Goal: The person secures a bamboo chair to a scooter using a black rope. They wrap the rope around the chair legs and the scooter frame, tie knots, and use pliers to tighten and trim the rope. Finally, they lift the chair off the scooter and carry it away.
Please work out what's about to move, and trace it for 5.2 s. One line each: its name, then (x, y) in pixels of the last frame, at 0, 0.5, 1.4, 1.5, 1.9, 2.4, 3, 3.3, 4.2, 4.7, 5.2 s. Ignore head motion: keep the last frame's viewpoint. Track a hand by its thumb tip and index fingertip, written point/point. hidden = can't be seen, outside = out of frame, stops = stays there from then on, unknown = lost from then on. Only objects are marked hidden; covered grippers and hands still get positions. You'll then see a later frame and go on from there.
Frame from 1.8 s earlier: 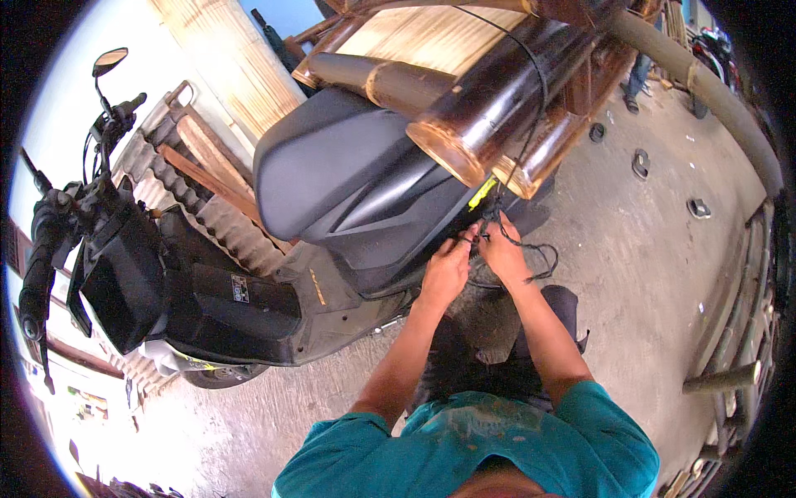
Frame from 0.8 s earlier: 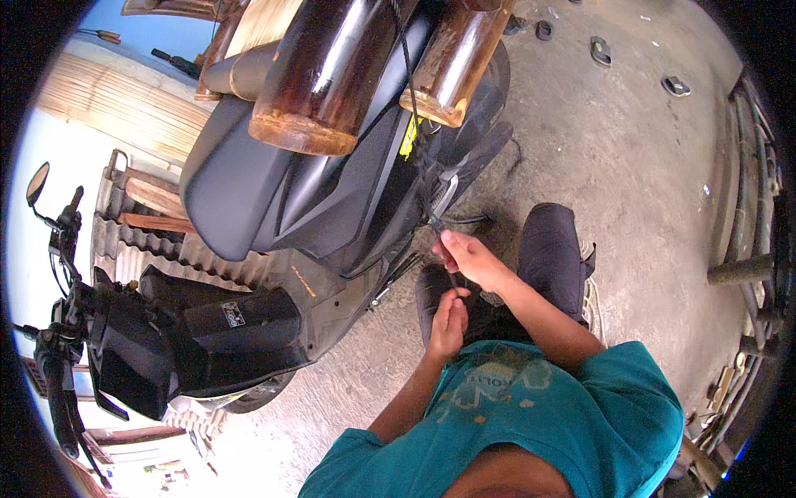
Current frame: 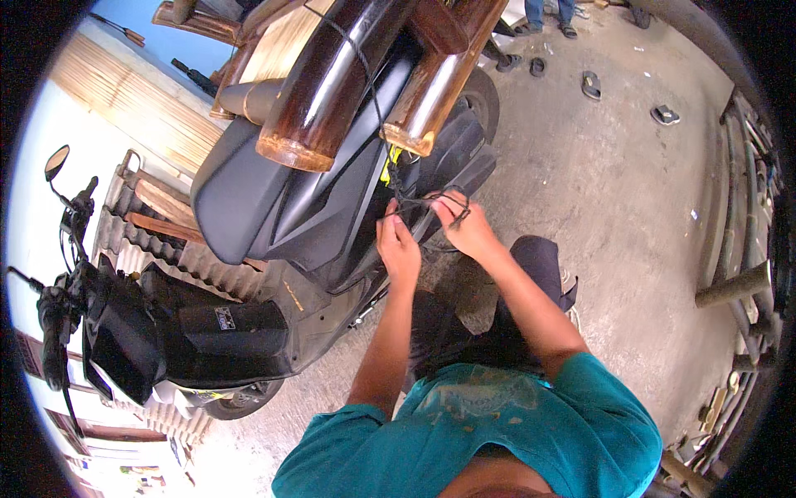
left hand: (398, 221)/(394, 207) (400, 231)/(398, 227) (441, 300)/(446, 303) (467, 283)/(464, 282) (514, 156)/(508, 169) outside (651, 14)/outside (650, 5)/outside unknown
right hand: (435, 210)/(432, 206) (419, 212)/(416, 210) (632, 270)/(622, 268) (660, 288)/(652, 283) (687, 359)/(680, 360) (766, 274)/(759, 283) unknown

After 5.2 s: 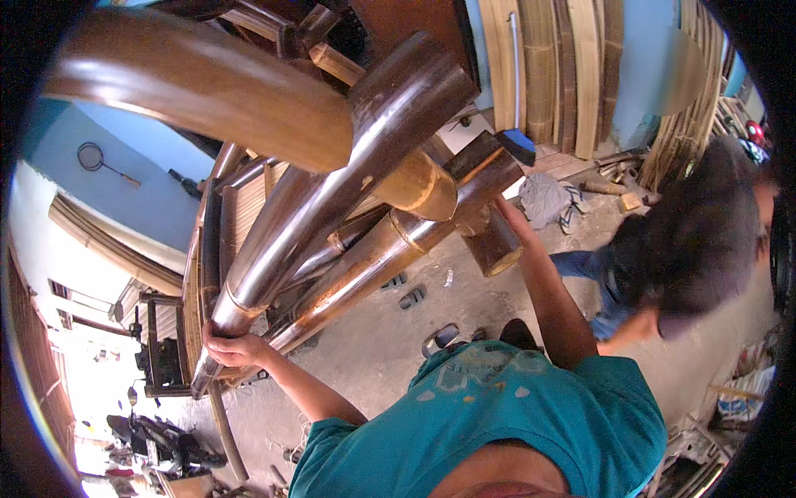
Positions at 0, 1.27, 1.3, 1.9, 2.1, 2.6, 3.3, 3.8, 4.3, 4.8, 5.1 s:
long bamboo chair: (280, 212) (280, 212) (280, 212) (280, 212) (280, 212) (280, 212) (280, 212) (280, 212) (280, 212) (280, 212) (276, 283)
left hand: (208, 343)/(208, 323) (436, 385)/(412, 384) (439, 374)/(416, 380) (498, 368)/(475, 390) (549, 369)/(510, 377) (524, 305)/(523, 349) (563, 209)/(569, 231) (564, 210)/(571, 229) (560, 228)/(567, 244) (535, 289)/(526, 324) (519, 299)/(486, 314)
right hand: (494, 188)/(476, 195) (498, 215)/(461, 209) (494, 210)/(460, 205) (407, 117)/(397, 122) (400, 123)/(394, 133) (474, 152)/(471, 156) (522, 173)/(515, 174) (527, 166)/(521, 167) (531, 175)/(522, 176) (419, 101)/(407, 98) (358, 72)/(345, 75)

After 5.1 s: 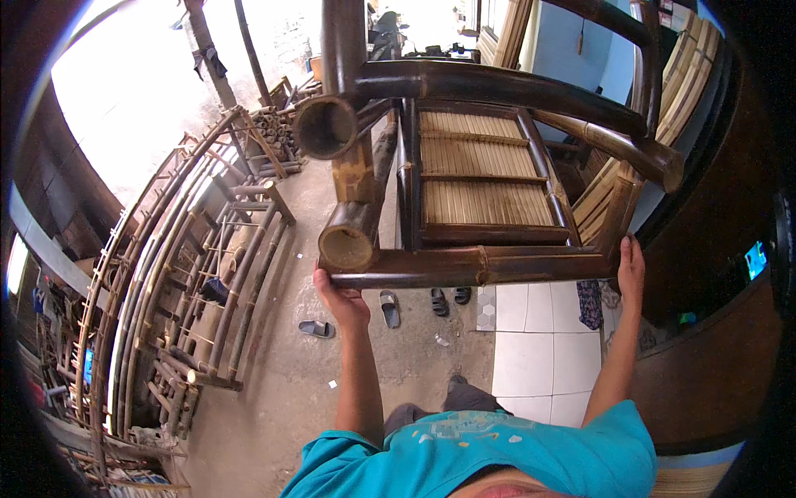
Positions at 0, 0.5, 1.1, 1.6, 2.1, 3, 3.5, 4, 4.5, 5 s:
long bamboo chair: (466, 168) (464, 177) (456, 179) (479, 182) (446, 172) (427, 165) (435, 127) (430, 133) (426, 131) (421, 123)
left hand: (314, 276)/(324, 258) (308, 265)/(318, 253) (295, 260)/(308, 246) (311, 262)/(325, 250) (326, 259)/(336, 251) (318, 150)/(326, 152) (393, 118)/(398, 116) (429, 132)/(436, 131) (436, 140)/(443, 138) (429, 143)/(436, 142)
right hand: (626, 243)/(632, 234) (613, 227)/(621, 229) (608, 227)/(616, 231) (621, 232)/(631, 239) (545, 354)/(539, 354) (402, 200)/(407, 197) (374, 163)/(407, 164) (373, 136)/(400, 150) (374, 140)/(393, 157) (371, 140)/(392, 154)

